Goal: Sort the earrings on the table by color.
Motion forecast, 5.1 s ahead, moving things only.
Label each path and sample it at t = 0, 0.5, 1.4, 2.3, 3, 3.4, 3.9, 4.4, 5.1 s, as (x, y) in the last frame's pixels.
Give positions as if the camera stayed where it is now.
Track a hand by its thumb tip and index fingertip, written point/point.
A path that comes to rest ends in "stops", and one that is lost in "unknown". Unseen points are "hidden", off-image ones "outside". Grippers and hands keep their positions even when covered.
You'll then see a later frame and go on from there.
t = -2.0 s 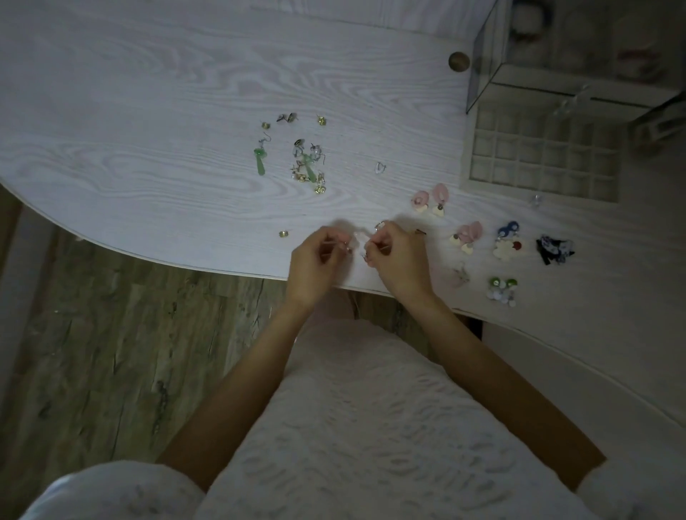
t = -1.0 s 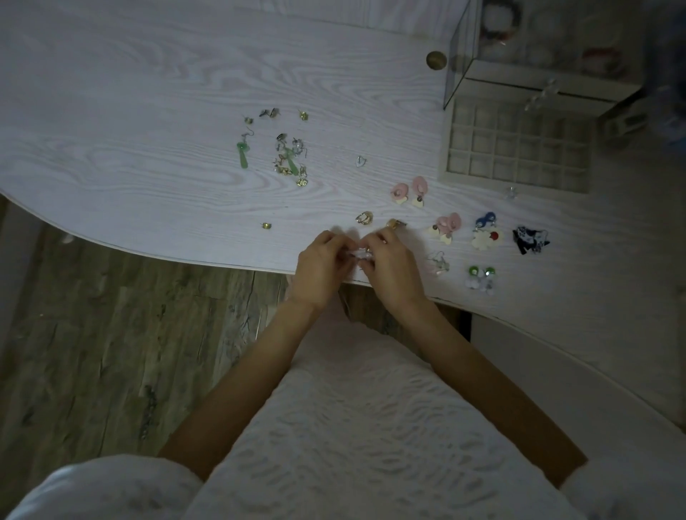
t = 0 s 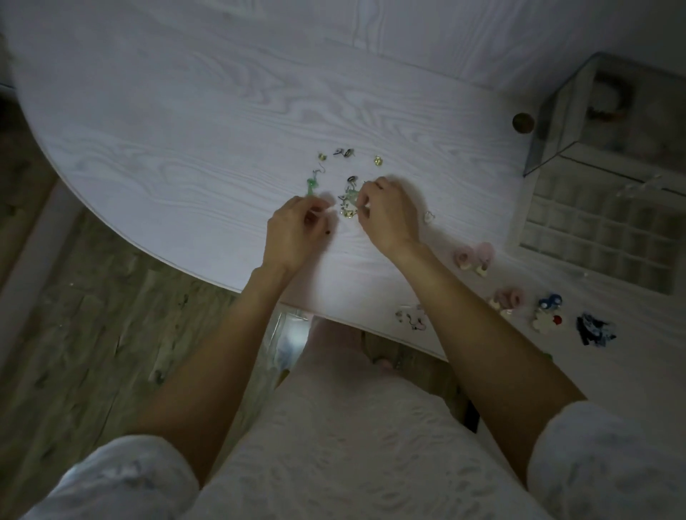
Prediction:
green drop earring: (312, 185) (315, 193) (462, 203) (421, 229) (416, 238) stops
green drop earring: (354, 197) (362, 183) (484, 209) (428, 232) (421, 238) stops
silver heart earring: (429, 217) (429, 217) hidden hidden (432, 214) (393, 197) (405, 200) (462, 223) (459, 222)
left hand: (329, 212)/(325, 206) (313, 196)/(312, 187) (461, 209)/(463, 203) (422, 241)/(425, 224) (339, 210)/(347, 201) (349, 190)/(341, 178) (340, 174)/(342, 172) (442, 208)/(441, 204) (389, 189)/(391, 185)
right hand: (365, 204)/(362, 202) (369, 189)/(362, 173) (477, 211)/(477, 205) (431, 234)/(431, 225) (436, 212)/(435, 203) (392, 200)/(391, 192) (405, 202)/(402, 195) (466, 216)/(461, 214) (431, 204)/(427, 198)

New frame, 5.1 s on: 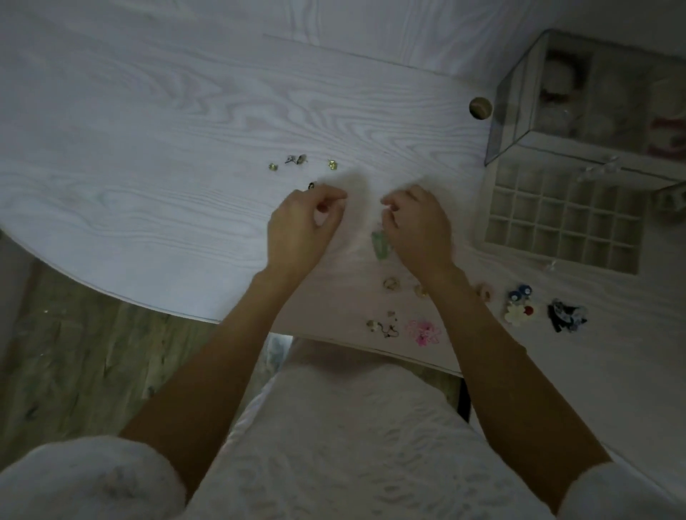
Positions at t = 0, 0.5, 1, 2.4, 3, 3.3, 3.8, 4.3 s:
round black earring: (312, 185) (309, 184) (299, 203) (396, 194) stops
round black earring: (301, 160) (301, 160) (302, 156) (405, 193) stops
left hand: (341, 200)/(343, 195) (312, 191)/(318, 187) (304, 204)/(303, 200) (351, 177)/(355, 172) (294, 169)/(296, 158) (307, 177)/(305, 169) (286, 195)/(288, 189) (267, 209)/(272, 204)
right hand: (390, 208)/(386, 201) (334, 193)/(332, 188) (298, 157)/(298, 148) (411, 195)/(400, 183) (336, 179)/(330, 177) (349, 183)/(340, 176) (316, 219)/(313, 220) (282, 208)/(282, 201)

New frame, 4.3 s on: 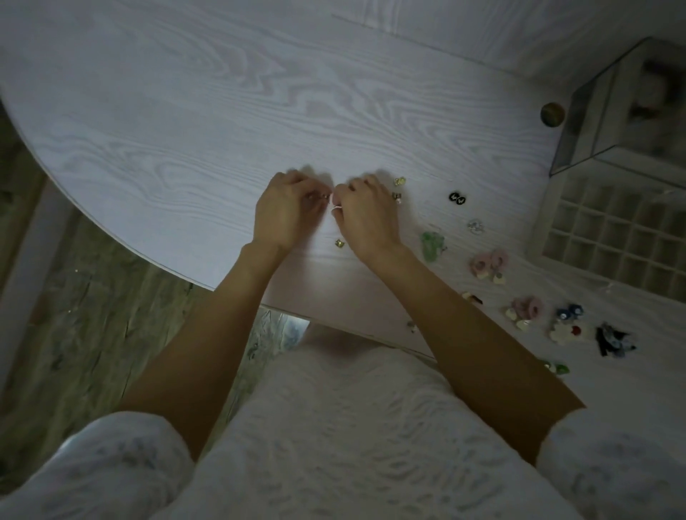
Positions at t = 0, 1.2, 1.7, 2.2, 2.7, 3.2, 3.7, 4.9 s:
gold cluster earring: hidden hidden (395, 199) (389, 212) (391, 210) (397, 205) (387, 201) (393, 252)
left hand: (322, 199)/(326, 194) (424, 203)/(431, 190) (360, 217)/(357, 195) (352, 222)/(349, 207) (369, 213)/(366, 206) (362, 208)/(367, 206) (363, 209)/(366, 200) (378, 248)/(376, 243)
right hand: (337, 199)/(337, 192) (439, 213)/(435, 202) (430, 212)/(421, 194) (403, 216)/(389, 199) (394, 206)/(394, 203) (413, 199)/(405, 194) (399, 199)/(394, 194) (423, 263)/(417, 246)

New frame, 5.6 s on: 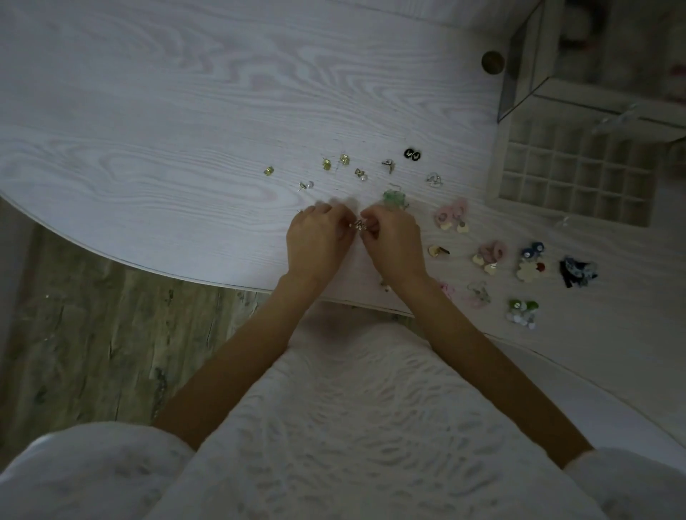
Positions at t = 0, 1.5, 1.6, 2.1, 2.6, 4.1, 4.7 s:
crystal stud earring: hidden (355, 136) (378, 123) (391, 122) (397, 123) stops
crystal stud earring: hidden (388, 129) (398, 118) (402, 120) stops
black and gold square stud: hidden hidden hidden hidden hidden (320, 169) (352, 167)
black and gold square stud: hidden hidden hidden hidden hidden (346, 161) (370, 162)
left hand: (349, 223)/(347, 221) (353, 138)/(352, 133) (377, 124)/(376, 120) (385, 124)/(385, 115) (376, 121)/(388, 109) (321, 172)/(318, 170) (352, 175)/(348, 168)
right hand: (365, 229)/(361, 217) (391, 129)/(389, 128) (402, 119)/(400, 119) (410, 126)/(408, 112) (411, 129)/(401, 116) (351, 157)/(347, 156) (366, 171)/(369, 161)

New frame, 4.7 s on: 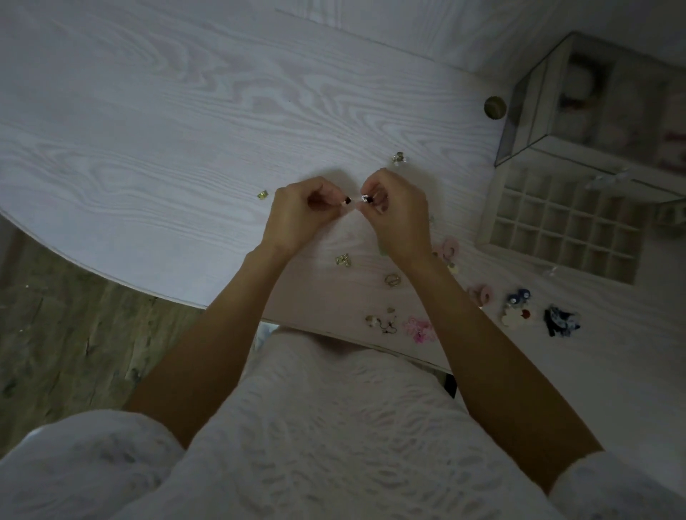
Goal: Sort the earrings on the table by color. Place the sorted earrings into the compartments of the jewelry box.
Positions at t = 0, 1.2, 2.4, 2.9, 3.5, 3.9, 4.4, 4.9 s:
gold stud earring: (262, 194) (262, 194) hidden (345, 232) (344, 228) (341, 230) stops
black and gold square stud: (347, 202) (441, 195) stops
black and gold square stud: (366, 198) (444, 200) stops
pair of pink and cream earrings: (442, 256) (442, 256) (442, 256) (442, 256) (442, 256) (442, 253) (443, 250) (484, 254)
left hand: (347, 209)/(343, 201) (431, 185)/(444, 179) (295, 245)/(295, 234) (323, 236)/(327, 216) (327, 227)/(332, 216) (399, 265)/(405, 251) (447, 252)/(438, 244) (475, 254)/(472, 242)
right hand: (361, 205)/(365, 197) (445, 201)/(448, 194) (278, 207)/(260, 198) (352, 234)/(341, 221) (351, 235)/(342, 220) (440, 276)/(430, 262) (449, 262)/(451, 248) (493, 262)/(499, 247)

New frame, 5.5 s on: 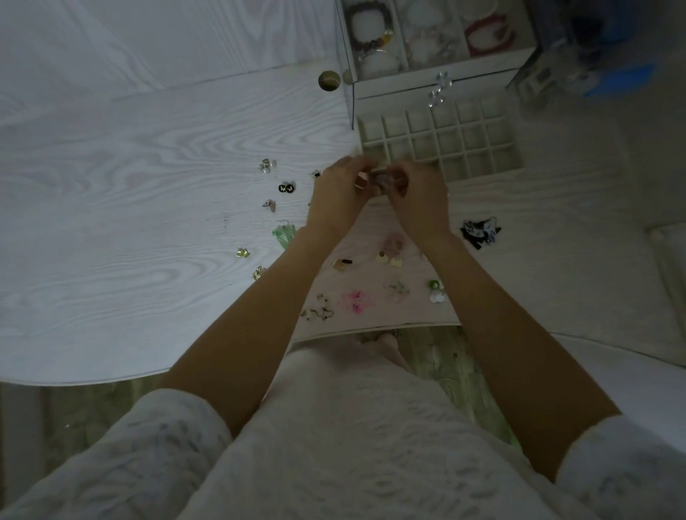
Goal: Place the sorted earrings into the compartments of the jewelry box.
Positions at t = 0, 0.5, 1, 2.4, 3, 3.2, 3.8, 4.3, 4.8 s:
pair of pink and cream earrings: (391, 250) (391, 250) (391, 242) (410, 179) (406, 180) (403, 183) (405, 176) stops
left hand: (374, 188)/(374, 168) (377, 214)/(378, 191) (386, 247)/(381, 237) (402, 181)/(409, 173) (387, 194)/(392, 178) (388, 193)/(391, 185) (393, 188)/(393, 184) (437, 255)/(429, 214) (418, 245)/(419, 230)
right hand: (384, 179)/(385, 172) (417, 213)/(407, 204) (391, 252)/(392, 233) (414, 181)/(414, 180) (412, 176)/(421, 171) (408, 177)/(404, 176) (419, 184)/(408, 181) (470, 244)/(464, 224) (438, 245)/(431, 222)

